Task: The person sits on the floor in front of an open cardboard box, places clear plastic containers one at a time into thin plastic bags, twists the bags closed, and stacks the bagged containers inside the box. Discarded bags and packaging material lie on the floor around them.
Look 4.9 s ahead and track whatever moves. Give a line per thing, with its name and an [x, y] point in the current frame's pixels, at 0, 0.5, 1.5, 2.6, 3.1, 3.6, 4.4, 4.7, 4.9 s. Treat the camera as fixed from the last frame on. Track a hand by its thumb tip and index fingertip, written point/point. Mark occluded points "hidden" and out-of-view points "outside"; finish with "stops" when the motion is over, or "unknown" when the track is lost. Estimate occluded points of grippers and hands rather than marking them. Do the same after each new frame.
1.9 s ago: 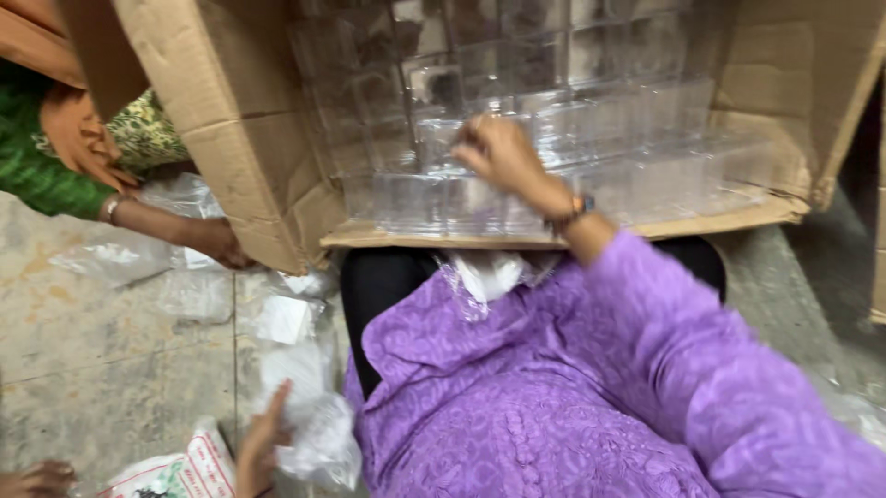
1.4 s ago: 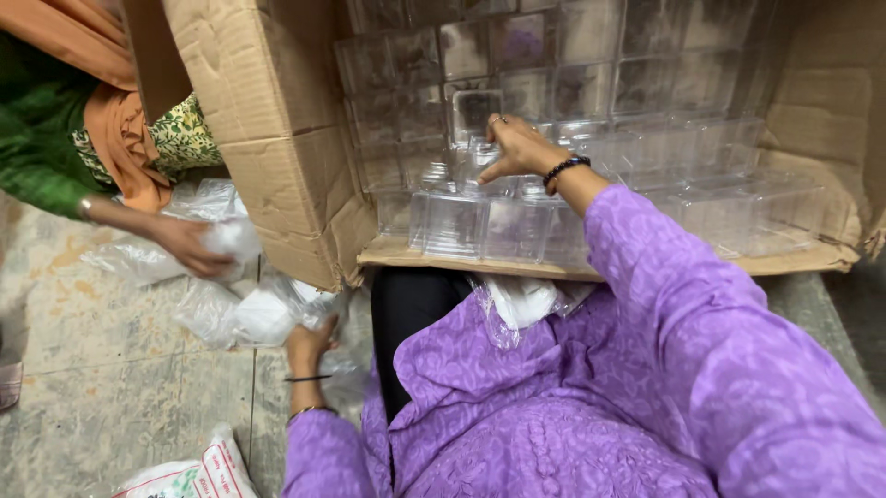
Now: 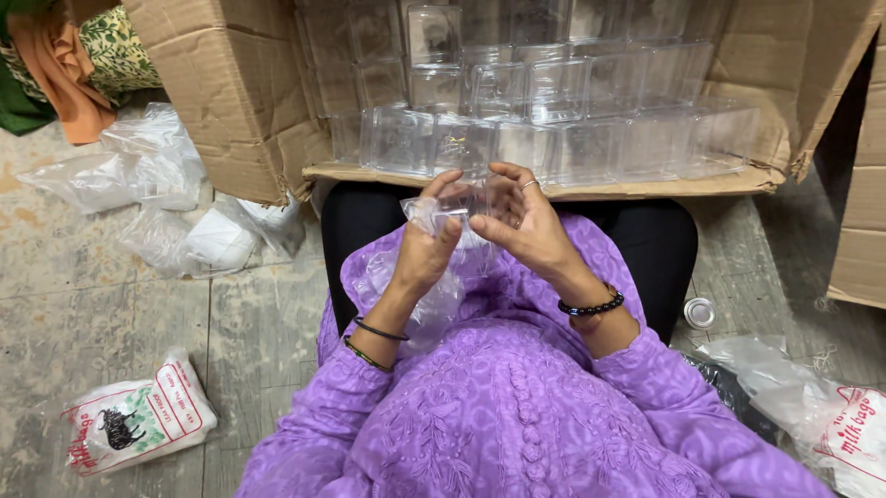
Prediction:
bunch of thin plastic bags: [429, 284] [421, 284] [409, 311] [413, 272] [419, 275] [371, 279] [363, 318] [372, 320] [407, 330]
clear plastic container: [478, 205] [470, 218] [463, 238] hidden hidden hidden [368, 244] [369, 254] [373, 211]
thin clear plastic bag: hidden hidden hidden [441, 251] [435, 261] [441, 274] [355, 242] [354, 253] [364, 206]
left hand: [453, 218]/[452, 169] [469, 231]/[456, 173] [422, 197]/[460, 210] [432, 189]/[445, 184] [454, 211]/[448, 211] [401, 207]/[415, 213] [332, 245]/[328, 225] [342, 240]/[339, 221] [391, 251]/[389, 230]
right hand: [476, 226]/[495, 165] [475, 256]/[494, 179] [467, 268]/[466, 199] [480, 207]/[478, 199] [485, 208]/[481, 210] [516, 219]/[514, 216] [393, 219]/[407, 229] [388, 279]/[373, 223] [373, 226]/[371, 192]

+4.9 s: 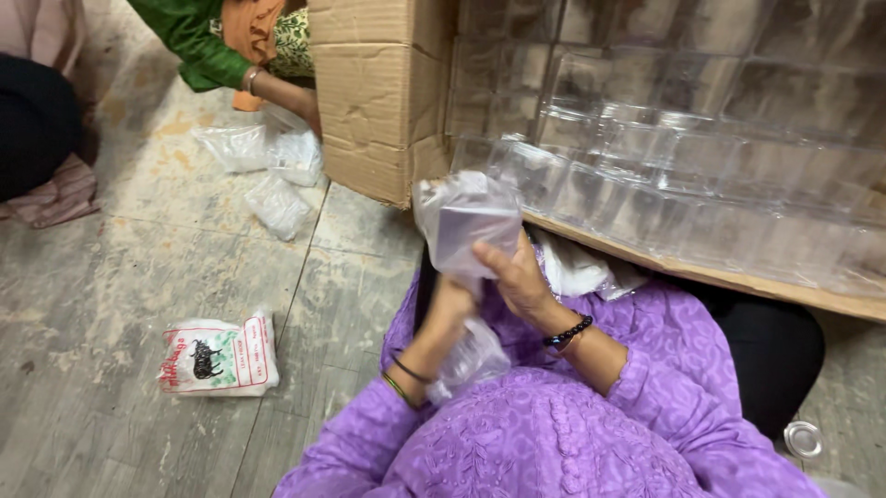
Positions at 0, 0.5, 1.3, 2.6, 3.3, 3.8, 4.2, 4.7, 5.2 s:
bunch of thin plastic bags: [468, 353] [402, 366] [340, 266] [617, 79] [422, 228] [415, 227] [431, 268] [547, 294] [536, 321]
clear plastic container: [475, 232] [395, 265] [339, 214] [339, 214] [339, 214] [339, 214] hidden hidden hidden
thin clear plastic bag: [468, 225] [392, 262] [339, 214] [339, 214] [339, 214] [339, 214] hidden hidden hidden
row of clear plastic containers: hidden hidden hidden [754, 41] [607, 209] [613, 191] stops
clear plastic container: hidden hidden hidden hidden hidden [629, 142] [612, 153] [621, 250] [605, 278]
left hand: [474, 273]/[476, 252] [385, 280]/[381, 266] [367, 227]/[358, 238] [671, 5]/[629, 7] [522, 182]/[490, 172] [483, 185]/[470, 177] [476, 224]/[473, 225] [592, 256]/[608, 200] [551, 232]/[588, 224]
right hand: [479, 249]/[481, 215] [438, 296]/[449, 238] [739, 118]/[770, 96] [870, 77]/outside [630, 245]/[713, 221] [661, 190]/[715, 132] [604, 190]/[612, 146] [613, 255]/[647, 198] [649, 257]/[665, 228]

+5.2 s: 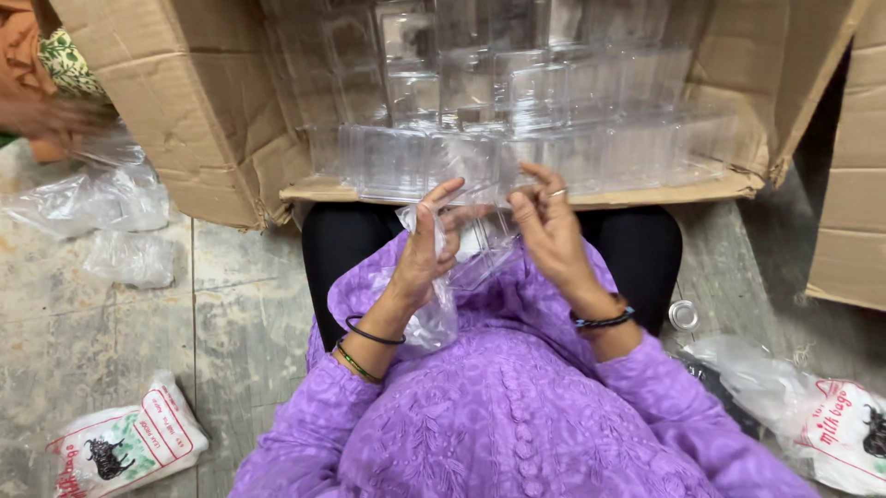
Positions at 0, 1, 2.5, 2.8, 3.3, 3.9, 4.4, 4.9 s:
bunch of thin plastic bags: [432, 297] [422, 281] [304, 99] [358, 125] [357, 94] [534, 179] [524, 118] [463, 306]
clear plastic container: [482, 235] [476, 205] outside [481, 7] [503, 1] [797, 281] [745, 278] [518, 250]
clear plastic container: hidden hidden [355, 15] [392, 41] [373, 0] [674, 115] [647, 109] hidden
left hand: [414, 208]/[456, 185] [476, 219]/[465, 170] [413, 45]/[395, 38] [429, 54]/[404, 29] outside/[366, 27] [677, 117]/[654, 57] [667, 141]/[651, 92] [537, 264]/[518, 206]
right hand: [517, 201]/[525, 169] [475, 252]/[501, 182] [456, 55]/[454, 14] [462, 79]/[456, 10] [493, 12]/outside [811, 285]/[862, 262] [768, 281]/[798, 250] [537, 284]/[552, 217]

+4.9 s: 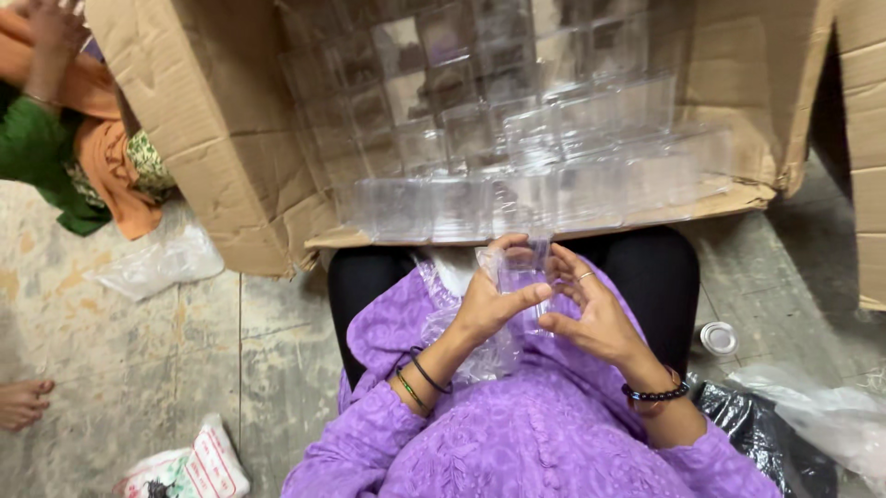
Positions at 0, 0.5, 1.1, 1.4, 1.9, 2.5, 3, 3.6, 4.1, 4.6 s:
bunch of thin plastic bags: [478, 339] [437, 348] [428, 369] [398, 353] [424, 337] [469, 317] [411, 335] [463, 306] [456, 318] [443, 332]
clear plastic container: [526, 281] [486, 290] [468, 316] [467, 299] [656, 231] [670, 185] [736, 172] [725, 175] stops
left hand: [545, 293]/[524, 239] [506, 315]/[479, 247] [467, 300]/[479, 294] [468, 332]/[446, 251] [492, 302]/[476, 256] [447, 227]/[489, 215] [407, 260]/[439, 267] [448, 225]/[479, 205] [420, 243]/[452, 242] [442, 262]/[442, 259]
right hand: [547, 312]/[558, 247] [509, 333]/[521, 267] [489, 371]/[485, 279] [495, 341]/[490, 268] [652, 241]/[698, 195] [639, 205]/[683, 174] [717, 169]/[763, 154] [495, 273]/[496, 249] [465, 256]/[463, 256] [476, 251]/[472, 248]

